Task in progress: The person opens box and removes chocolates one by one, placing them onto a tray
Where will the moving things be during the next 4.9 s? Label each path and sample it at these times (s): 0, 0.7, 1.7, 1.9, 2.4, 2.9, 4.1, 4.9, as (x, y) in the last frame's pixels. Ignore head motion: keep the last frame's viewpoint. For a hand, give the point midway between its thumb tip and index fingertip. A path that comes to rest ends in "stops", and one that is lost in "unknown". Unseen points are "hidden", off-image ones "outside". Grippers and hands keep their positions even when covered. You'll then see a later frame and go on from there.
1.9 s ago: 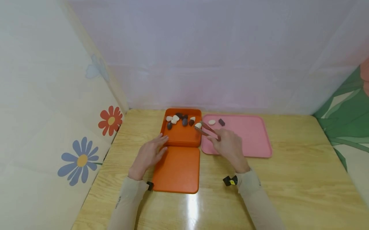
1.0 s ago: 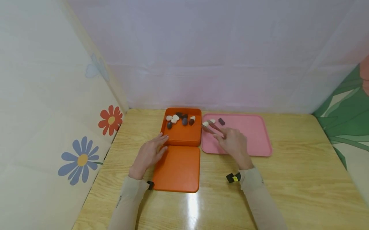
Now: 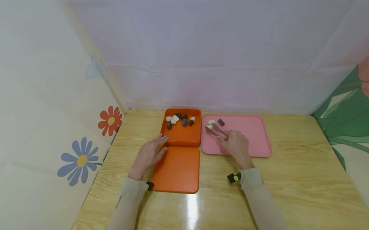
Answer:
pink tongs: (217, 132) (219, 132) (220, 134) (220, 132) (221, 130) (219, 125) (204, 120) (196, 119)
right hand: (214, 136) (216, 136) (217, 136) (217, 137) (217, 135) (212, 124) (194, 118) (189, 123)

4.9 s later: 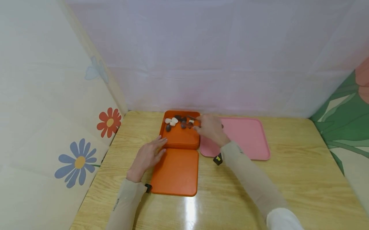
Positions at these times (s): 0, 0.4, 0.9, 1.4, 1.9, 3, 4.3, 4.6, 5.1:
pink tongs: (195, 121) (193, 122) (191, 122) (189, 122) (189, 122) (193, 123) (206, 124) (210, 126) (219, 128)
dark oval chocolate: (184, 125) (184, 125) (184, 125) (184, 124) (184, 123) (185, 122) (198, 121) (201, 122) (210, 125)
right hand: (188, 125) (186, 125) (185, 127) (187, 128) (187, 128) (187, 125) (200, 126) (203, 127) (212, 129)

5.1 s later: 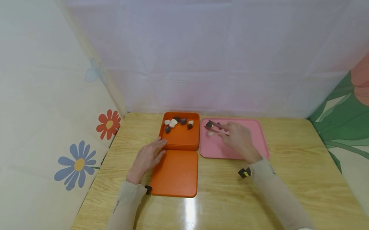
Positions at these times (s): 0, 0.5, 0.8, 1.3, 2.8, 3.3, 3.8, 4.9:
pink tongs: (218, 129) (223, 132) (227, 134) (228, 135) (228, 133) (219, 130) (212, 128) (197, 126)
dark oval chocolate: (209, 126) (214, 128) (217, 130) (219, 132) stops
right hand: (211, 130) (217, 134) (220, 137) (222, 139) (223, 136) (214, 134) (206, 132) (192, 130)

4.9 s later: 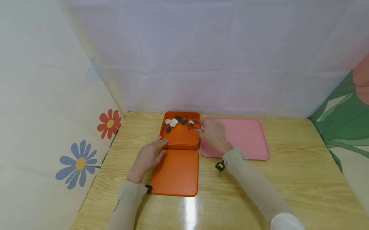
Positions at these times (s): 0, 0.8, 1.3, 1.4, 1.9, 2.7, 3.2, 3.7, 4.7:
pink tongs: (198, 125) (194, 126) (193, 127) (193, 127) (199, 126) (212, 124) (226, 124) (232, 125) (234, 127)
brown square chocolate: (190, 126) (190, 126) (192, 125) (192, 125) (193, 123) (204, 119) (217, 118) (224, 119) (228, 123)
right hand: (193, 129) (192, 132) (192, 132) (192, 132) (194, 129) (207, 127) (220, 125) (227, 126) (229, 130)

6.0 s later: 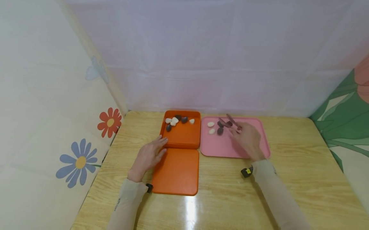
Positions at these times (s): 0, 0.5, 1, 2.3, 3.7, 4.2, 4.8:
pink tongs: (231, 125) (221, 120) (210, 117) (196, 119) (192, 121) (192, 120) (193, 117)
right hand: (225, 128) (214, 120) (205, 120) (194, 125) (189, 126) (190, 125) (192, 123)

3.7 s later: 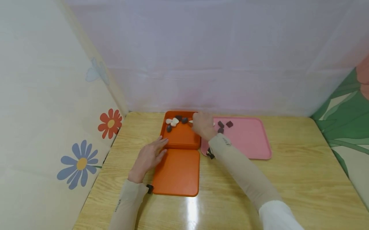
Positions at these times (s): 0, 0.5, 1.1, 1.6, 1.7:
pink tongs: (192, 121) (192, 120) (193, 118) (195, 115) (195, 114)
white heart-shaped chocolate: (191, 121) (191, 120) (190, 117) (190, 113) (190, 113)

